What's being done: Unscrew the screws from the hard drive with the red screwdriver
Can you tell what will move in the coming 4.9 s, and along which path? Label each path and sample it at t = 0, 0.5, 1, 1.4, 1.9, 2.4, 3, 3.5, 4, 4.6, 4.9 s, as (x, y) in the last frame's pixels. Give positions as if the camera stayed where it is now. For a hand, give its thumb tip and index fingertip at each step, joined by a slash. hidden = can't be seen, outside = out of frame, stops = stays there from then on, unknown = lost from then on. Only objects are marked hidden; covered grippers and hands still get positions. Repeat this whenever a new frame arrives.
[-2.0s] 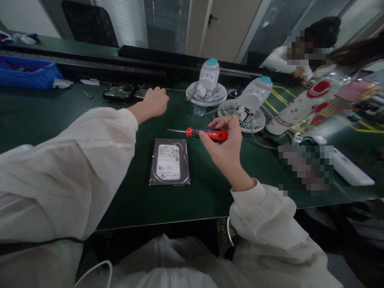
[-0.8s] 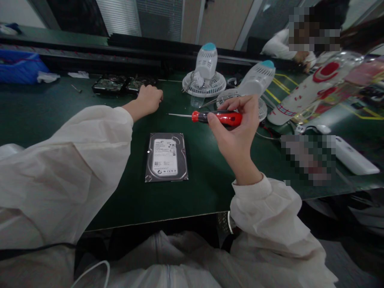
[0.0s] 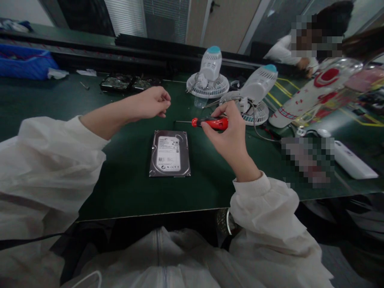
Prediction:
red and black screwdriver: (201, 122) (199, 143) stops
left hand: (169, 105)/(171, 104) (184, 151)/(184, 149) (186, 155)/(190, 150) (187, 153)/(186, 148) (182, 148)/(185, 147) (166, 126)/(173, 127) (171, 116)/(183, 120) (174, 119)/(180, 119) (184, 148)/(184, 149) (183, 177)/(177, 182) (177, 184)/(186, 188)
right hand: (205, 123)/(213, 118) (198, 150)/(200, 143) (180, 158)/(182, 158) (184, 155)/(182, 158) (186, 154)/(184, 157) (199, 130)/(194, 131) (185, 148)/(178, 146) (185, 144)/(178, 144) unknown

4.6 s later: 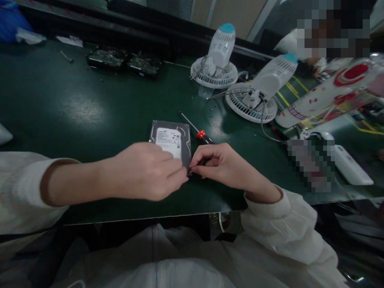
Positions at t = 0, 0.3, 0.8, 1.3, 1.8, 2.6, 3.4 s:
left hand: (184, 179)/(176, 182) (177, 185)/(185, 188) (178, 183)/(186, 186) (177, 181)/(185, 178) (178, 181)/(187, 176) (178, 181)/(187, 178) (173, 182)/(192, 177)
right hand: (190, 171)/(191, 170) (192, 175)/(191, 176) (193, 172)/(191, 178) (194, 173)/(190, 176) (194, 171)/(190, 174) (194, 172)/(194, 174) (213, 142)/(223, 132)

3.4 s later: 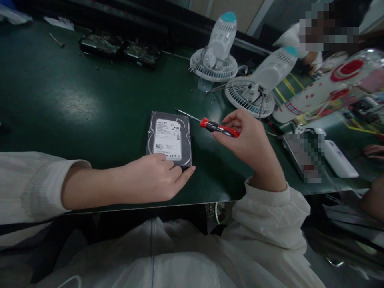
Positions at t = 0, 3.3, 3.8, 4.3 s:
red and black screwdriver: (210, 126) hidden hidden (251, 118)
tiny metal screw: (190, 165) hidden hidden (188, 152)

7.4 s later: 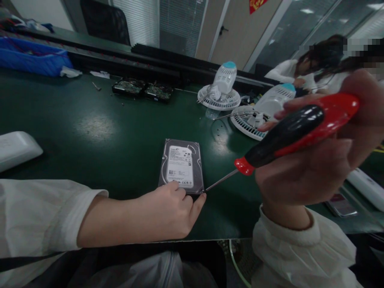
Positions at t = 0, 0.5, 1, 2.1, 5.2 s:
left hand: (188, 208)/(204, 196) (189, 209)/(204, 196) (190, 209)/(205, 196) (190, 209)/(205, 196) (181, 201)/(201, 196)
right hand: (328, 148)/(363, 79) (316, 145)/(367, 76) unknown

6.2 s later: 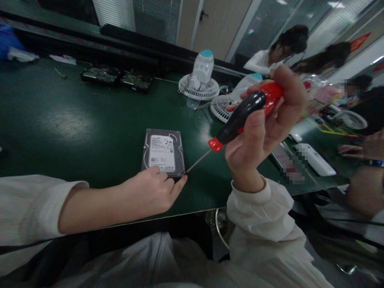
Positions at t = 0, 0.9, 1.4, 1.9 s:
right hand: (256, 121)/(277, 64) (258, 127)/(280, 73) unknown

